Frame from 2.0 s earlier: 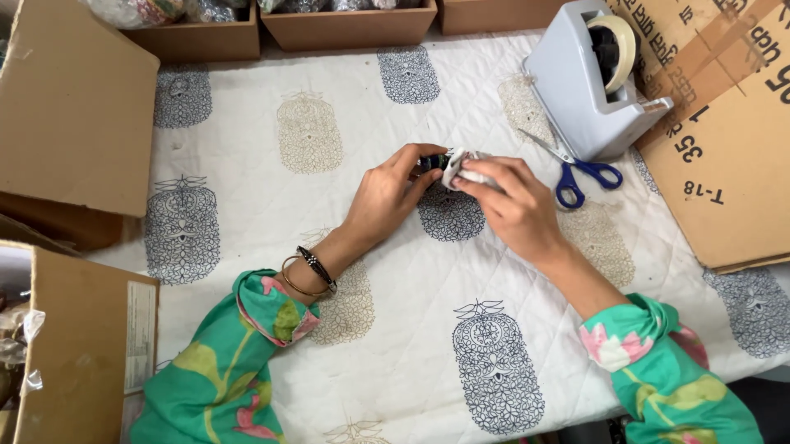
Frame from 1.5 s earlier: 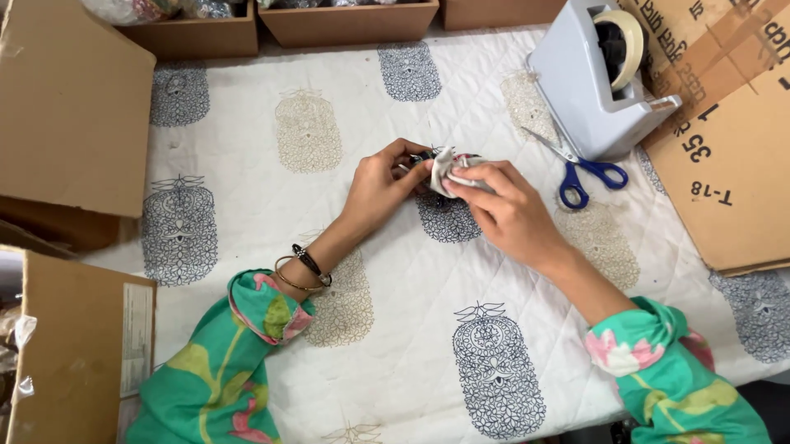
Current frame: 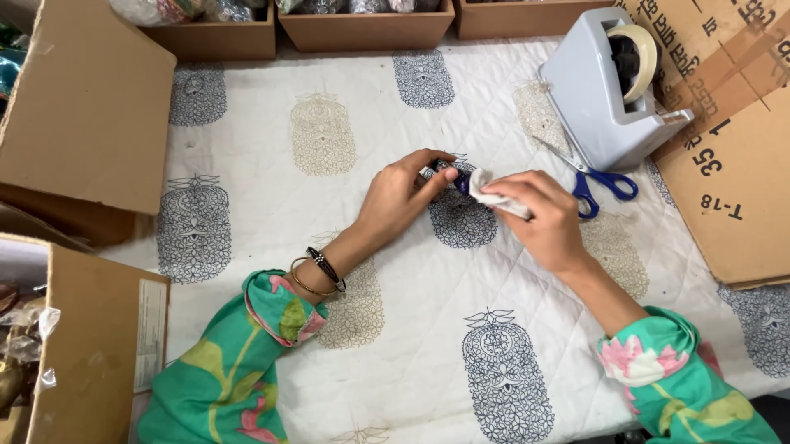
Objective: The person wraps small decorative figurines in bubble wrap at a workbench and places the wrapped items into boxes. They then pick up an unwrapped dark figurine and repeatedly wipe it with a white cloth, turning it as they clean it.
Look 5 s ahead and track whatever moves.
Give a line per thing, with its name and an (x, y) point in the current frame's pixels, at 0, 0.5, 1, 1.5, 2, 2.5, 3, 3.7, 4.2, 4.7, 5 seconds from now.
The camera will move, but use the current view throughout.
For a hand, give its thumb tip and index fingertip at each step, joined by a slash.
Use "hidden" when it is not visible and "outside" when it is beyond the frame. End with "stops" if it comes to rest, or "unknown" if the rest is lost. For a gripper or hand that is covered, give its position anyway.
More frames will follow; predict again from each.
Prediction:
dark blue painted horse figurine: (454, 179) (461, 202) (461, 204) (462, 204) (452, 189) (459, 192) (455, 198) (471, 195) (484, 199) (471, 194) (465, 182)
white cloth: (494, 194) (515, 174) (479, 183) (501, 189) (489, 197) (514, 176) (473, 196) (503, 188) (502, 183) (502, 190) (507, 189)
left hand: (454, 176)/(448, 158) (461, 188)/(438, 174) (462, 191)/(443, 171) (463, 187)/(444, 170) (447, 170)/(429, 162) (448, 173)/(436, 161) (454, 181)/(442, 184) (468, 203)/(447, 181) (471, 209)/(447, 187) (462, 191)/(440, 177) (455, 177)/(433, 167)
right hand: (492, 205)/(489, 187) (512, 187)/(512, 167) (495, 191)/(489, 176) (492, 191)/(491, 176) (476, 202)/(484, 183) (505, 175)/(513, 155) (465, 219)/(465, 176) (493, 196)/(489, 180) (503, 177)/(496, 171) (500, 181)/(491, 176) (510, 174)/(499, 165)

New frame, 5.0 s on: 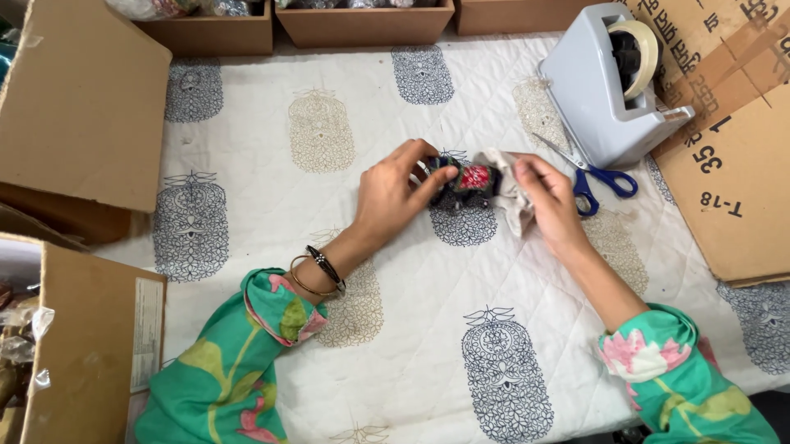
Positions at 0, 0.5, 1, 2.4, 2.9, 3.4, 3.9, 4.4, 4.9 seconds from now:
dark blue painted horse figurine: (467, 180) (466, 182) (449, 180) (455, 189) (451, 207) (454, 185) (470, 191) (450, 186) (468, 192)
white cloth: (509, 187) (517, 192) (481, 186) (489, 185) (476, 202) (495, 196) (521, 186) (487, 193) (489, 188)
left hand: (456, 175)/(435, 165) (452, 168)/(429, 166) (444, 162)/(416, 176) (460, 209)/(452, 182) (455, 179)/(435, 174) (456, 183)/(448, 170) (455, 186)/(452, 169) (462, 204)/(448, 166) (463, 200)/(460, 176)
right hand: (511, 172)/(501, 164) (499, 178)/(499, 172) (483, 202)/(479, 168) (496, 202)/(487, 168) (460, 233)/(472, 172) (486, 201)/(485, 180) (500, 190)/(525, 158) (497, 205)/(481, 170) (481, 200)/(495, 160)

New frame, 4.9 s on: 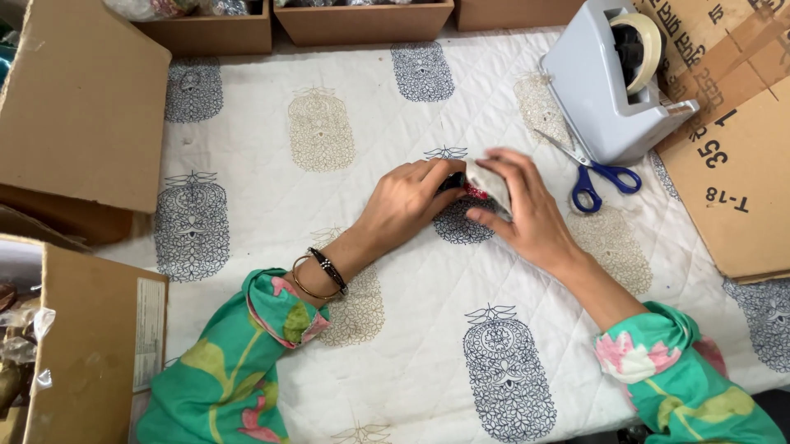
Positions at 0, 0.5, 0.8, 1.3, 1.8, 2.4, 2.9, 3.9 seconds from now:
white cloth: (489, 185) (514, 175) (499, 179) (501, 188) (525, 174) (493, 189) (509, 185) (559, 153)
left hand: (463, 197)/(459, 173) (469, 217)/(469, 175) (459, 206)/(462, 171) (459, 190)/(457, 167) (459, 185)/(448, 177) (460, 190)/(453, 159) (457, 184)/(445, 147) (459, 201)/(461, 160)
right hand: (481, 197)/(495, 157) (498, 181)/(502, 169) (488, 197)/(492, 162) (486, 205)/(488, 171) (509, 177)/(525, 162) (475, 208)/(482, 174) (482, 195)/(504, 186) (535, 158)/(556, 147)

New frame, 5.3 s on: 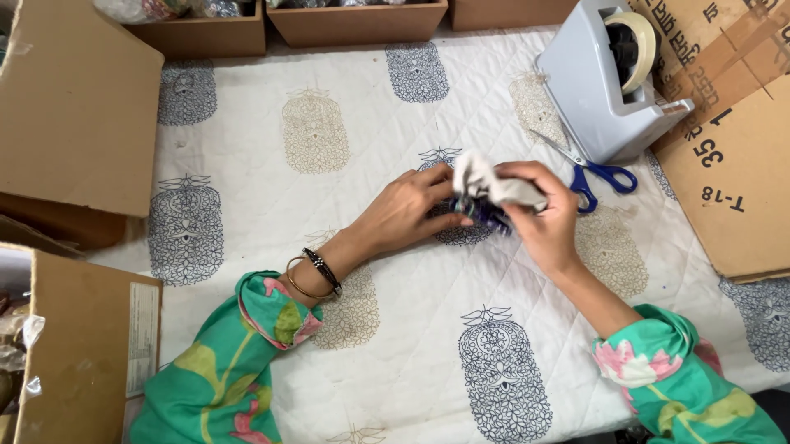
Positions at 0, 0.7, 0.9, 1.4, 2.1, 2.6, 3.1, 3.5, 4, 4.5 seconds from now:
dark blue painted horse figurine: (480, 210) (481, 185) (489, 186) (477, 191) (473, 194) (468, 184) (474, 185) (480, 184) (472, 182) (459, 158)
white cloth: (491, 184) (555, 152) (526, 154) (513, 175) (505, 178) (504, 171) (509, 165) (528, 159) (514, 179) (594, 115)
left hand: (465, 224)/(457, 198) (462, 216)/(467, 182) (457, 207)/(476, 172) (465, 217)/(472, 176) (460, 211)/(468, 174) (457, 204)/(463, 166) (460, 210)/(467, 173) (460, 207)/(467, 170) (459, 205)/(464, 165) (454, 175)/(446, 142)
right hand: (503, 200)/(502, 180) (572, 153)/(573, 135) (571, 153)/(549, 133) (506, 180)/(507, 161) (499, 177)/(493, 168) (516, 183)/(504, 157) (513, 171)/(510, 168) (544, 154)/(526, 148) (506, 175)/(509, 163) (596, 138)/(629, 123)

